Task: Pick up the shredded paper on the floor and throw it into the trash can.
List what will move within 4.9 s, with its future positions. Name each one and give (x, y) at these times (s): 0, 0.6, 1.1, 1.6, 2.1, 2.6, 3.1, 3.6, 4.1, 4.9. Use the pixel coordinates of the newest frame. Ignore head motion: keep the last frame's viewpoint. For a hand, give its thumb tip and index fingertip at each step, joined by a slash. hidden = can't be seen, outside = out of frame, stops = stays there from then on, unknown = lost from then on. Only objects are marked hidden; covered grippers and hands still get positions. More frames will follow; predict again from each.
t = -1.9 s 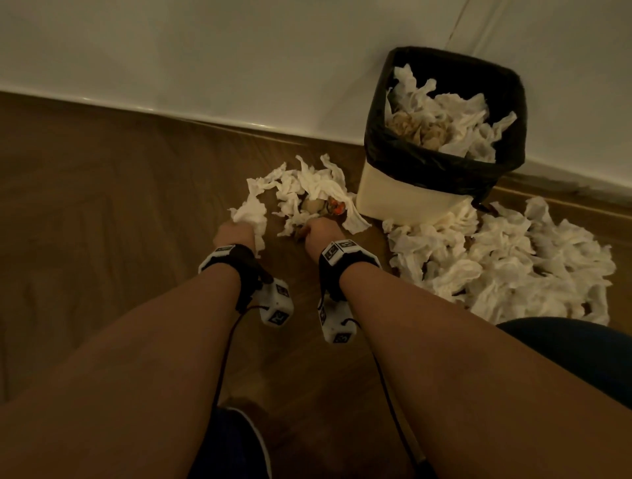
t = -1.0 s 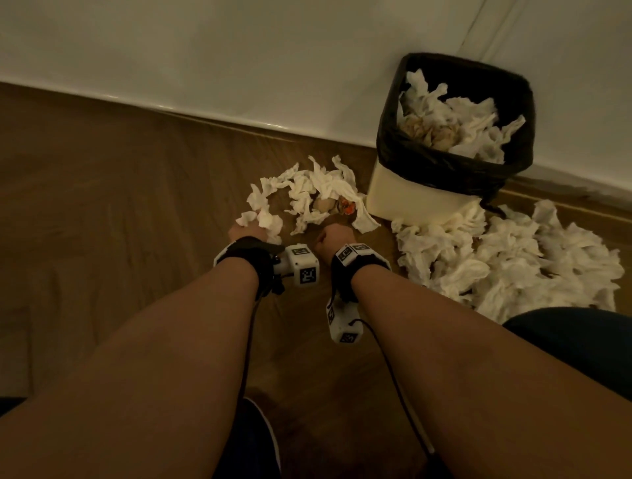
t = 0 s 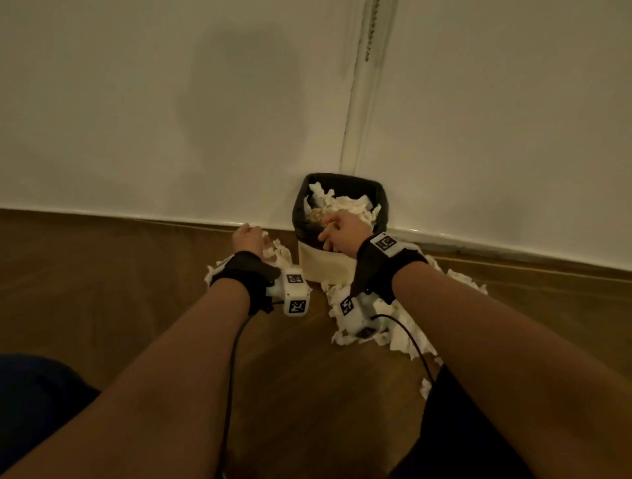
crumpled white paper wad: (267, 243) (337, 194) (344, 204) hidden hidden hidden hidden hidden hidden hidden
small brown paper scrap: (324, 221) (374, 205) hidden hidden hidden hidden hidden hidden hidden hidden
twisted white paper strip: (256, 279) (256, 279) (256, 279) (256, 279) (256, 279) (256, 279) (256, 279) (242, 291) (241, 301) (247, 304)
left hand: (256, 230)/(254, 231) (321, 156)/(341, 185) (340, 210)/(344, 196) (341, 216)/(338, 216) (319, 194)/(329, 194) (255, 232)/(262, 228) (265, 294)/(262, 273) (244, 294)/(245, 287) (239, 287)/(235, 290) (253, 283)/(237, 279)
right hand: (333, 230)/(323, 226) (378, 205)/(374, 204) (363, 215)/(358, 213) (345, 230)/(345, 229) (348, 204)/(354, 202) (292, 255)/(292, 255) (288, 285)/(286, 289) (277, 280)/(272, 284) (285, 296)/(282, 291) (289, 275)/(279, 279)

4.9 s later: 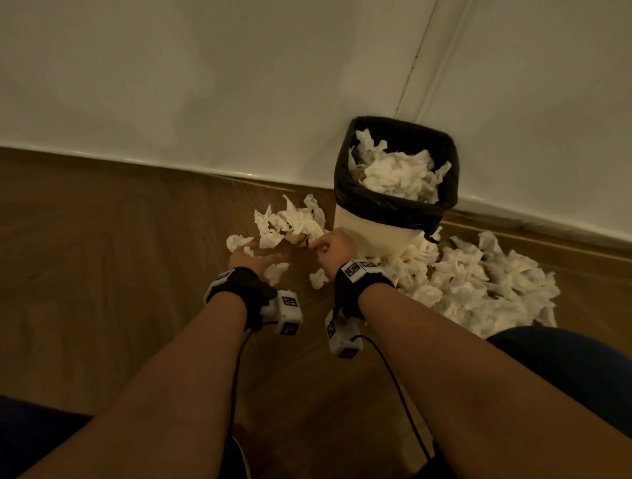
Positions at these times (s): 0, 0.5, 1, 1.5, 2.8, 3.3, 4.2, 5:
orange and brown crumpled scrap: (310, 243) (335, 187) (472, 145) (501, 115) (411, 139) (409, 143) (406, 150) (406, 150)
twisted white paper strip: (269, 267) (286, 201) (434, 89) hidden (392, 111) hidden hidden hidden
small white paper piece: (237, 242) (237, 242) (237, 242) (237, 242) (237, 242) (237, 242) (237, 242) (259, 243)
left hand: (278, 250)/(259, 243) (279, 205)/(285, 191) (412, 103)/(432, 87) outside/(494, 19) (397, 115)/(370, 101) (315, 104)/(331, 105) (271, 243)/(237, 228) (271, 240)/(260, 247)
right hand: (322, 245)/(309, 248) (339, 191)/(326, 185) (501, 151)/(481, 135) (521, 119)/(518, 98) (427, 144)/(425, 128) (389, 117)/(382, 132) (307, 286)/(312, 263) (317, 281)/(313, 272)

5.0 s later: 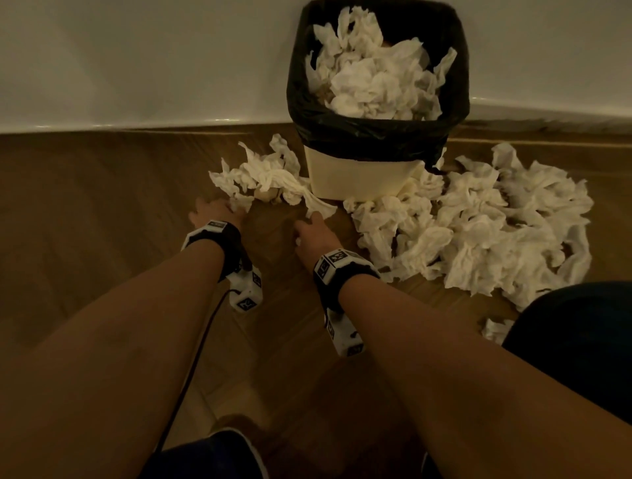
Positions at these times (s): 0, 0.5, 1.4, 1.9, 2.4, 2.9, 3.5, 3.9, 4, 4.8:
small white paper piece: (225, 210) (238, 208) (306, 31) (400, 37) hidden hidden hidden hidden hidden hidden
small white paper scrap: hidden (313, 219) (500, 60) (470, 61) hidden hidden hidden hidden hidden hidden
jagged white paper shred: (230, 185) (230, 185) (230, 185) (230, 185) (230, 185) (230, 185) (230, 185) (230, 185) (210, 173) (219, 204)
long white paper shred: (311, 198) (311, 198) (311, 198) (311, 198) (311, 198) (311, 198) (311, 198) (287, 183) (286, 181) (297, 194)
left hand: (239, 204)/(229, 213) (235, 208)/(230, 197) (298, 25)/(301, 15) (415, 54)/(417, 31) (398, 102)/(380, 113) (323, 47)/(322, 65) (222, 161)/(228, 156) (226, 194)/(227, 190) (230, 197)/(234, 190) (233, 201)/(230, 197)
right hand: (302, 243)/(296, 232) (311, 224)/(299, 228) (497, 67)/(467, 53) (456, 71)/(445, 65) (422, 96)/(419, 92) (427, 21)/(430, 41) (300, 159)/(305, 168) (295, 211)/(289, 198) (294, 210)/(281, 202) (291, 208)/(298, 189)

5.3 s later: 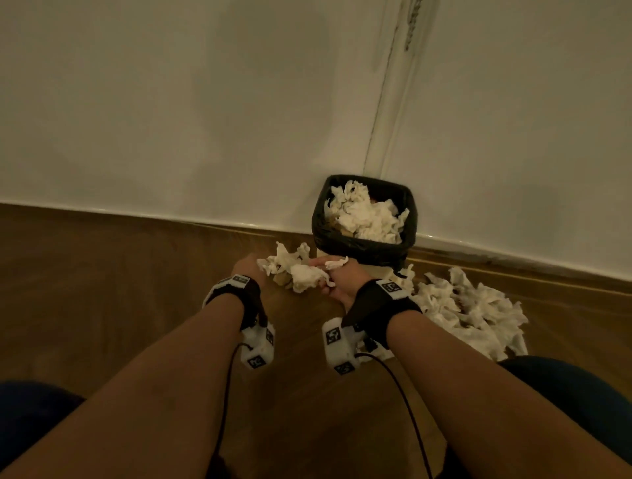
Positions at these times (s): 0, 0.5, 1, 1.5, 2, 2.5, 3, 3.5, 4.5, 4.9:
jagged white paper shred: (264, 264) (317, 231) (388, 208) (378, 216) hidden hidden hidden hidden hidden hidden
long white paper shred: (314, 274) (387, 224) (434, 225) (406, 217) hidden hidden hidden hidden hidden hidden
crumpled white paper piece: (285, 259) (285, 259) (285, 259) (285, 259) (285, 259) (285, 259) (285, 259) (290, 261) (278, 265) (263, 268)
crinkled white paper strip: (303, 251) (303, 251) (303, 251) (303, 251) (303, 251) (303, 251) (303, 251) (303, 251) (305, 265) (304, 258)
left hand: (263, 267)/(257, 265) (295, 225)/(308, 214) (368, 203)/(375, 202) (353, 226)/(364, 228) (364, 235)/(357, 238) (346, 210)/(352, 214) (276, 236)/(283, 226) (281, 267)/(283, 253) (268, 270)/(266, 263) (256, 275)/(254, 273)
right hand: (317, 265)/(306, 268) (386, 213)/(379, 203) (444, 212)/(426, 220) (399, 219)/(406, 216) (375, 230)/(376, 236) (383, 214)/(387, 224) (321, 227)/(319, 236) (306, 292)/(303, 284) (302, 304)/(300, 289) (296, 309)/(294, 290)

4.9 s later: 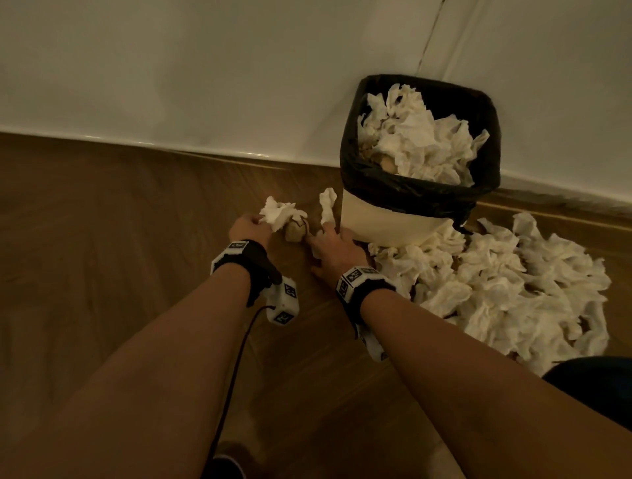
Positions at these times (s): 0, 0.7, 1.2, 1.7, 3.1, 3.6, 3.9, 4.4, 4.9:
crumpled white paper piece: (272, 213) (257, 234) (267, 238) (332, 198) (573, 72) (495, 56) (497, 59) hidden hidden
crinkled white paper strip: (327, 207) (325, 255) (349, 226) (441, 168) hidden (499, 94) (485, 94) (468, 91) (470, 90)
left hand: (262, 223)/(260, 219) (264, 218)/(248, 237) (272, 230)/(271, 228) (278, 102)/(332, 173) (436, 53)/(476, 64) (434, 79)/(446, 64) (456, 82)/(468, 76) (428, 52)/(432, 43) (265, 144)/(276, 141)
right hand: (314, 265)/(311, 242) (324, 251)/(318, 251) (354, 218)/(340, 211) (450, 148)/(428, 140) outside (503, 110)/(505, 86) (504, 94)/(499, 86) (500, 90)/(495, 68) (310, 166)/(303, 164)

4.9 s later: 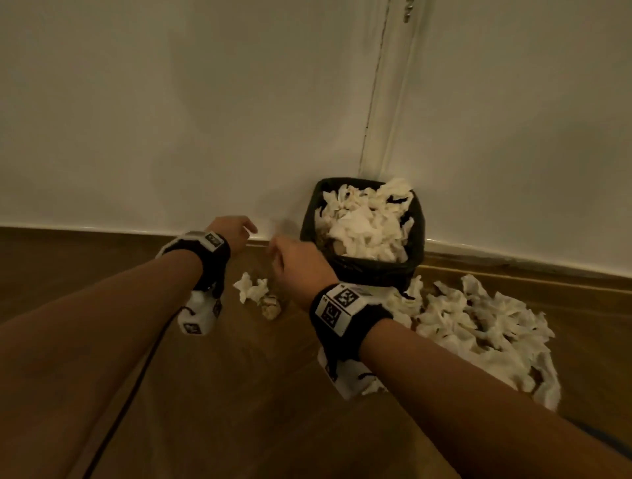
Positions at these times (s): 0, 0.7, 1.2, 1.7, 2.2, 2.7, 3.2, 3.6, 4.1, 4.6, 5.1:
small crumpled white paper: (251, 288) hidden hidden hidden hidden (357, 206) hidden hidden hidden hidden hidden
brown paper ball: (270, 307) (264, 295) (292, 296) (420, 228) (402, 237) (389, 243) (389, 246) stops
bunch of white shredded paper: (366, 350) (366, 350) (366, 350) (366, 350) (366, 350) (366, 350) (366, 350) (366, 350) (366, 350) (363, 351) (375, 367)
left hand: (243, 232)/(253, 229) (258, 294)/(256, 291) (253, 273)/(259, 262) (327, 170)/(327, 184) (386, 150)/(371, 198) (350, 217)/(357, 200) (353, 206)/(340, 221) (302, 329)/(298, 351) (311, 357)/(308, 350) (314, 348)/(316, 353) (297, 322)/(299, 325)
right hand: (273, 253)/(269, 251) (261, 320)/(256, 295) (277, 304)/(279, 296) (415, 171)/(415, 217) (469, 158)/(448, 176) (405, 229)/(399, 222) (407, 225)/(405, 225) (401, 294)/(401, 301) (360, 346)/(359, 319) (354, 352)/(357, 324) (365, 330)/(365, 325)

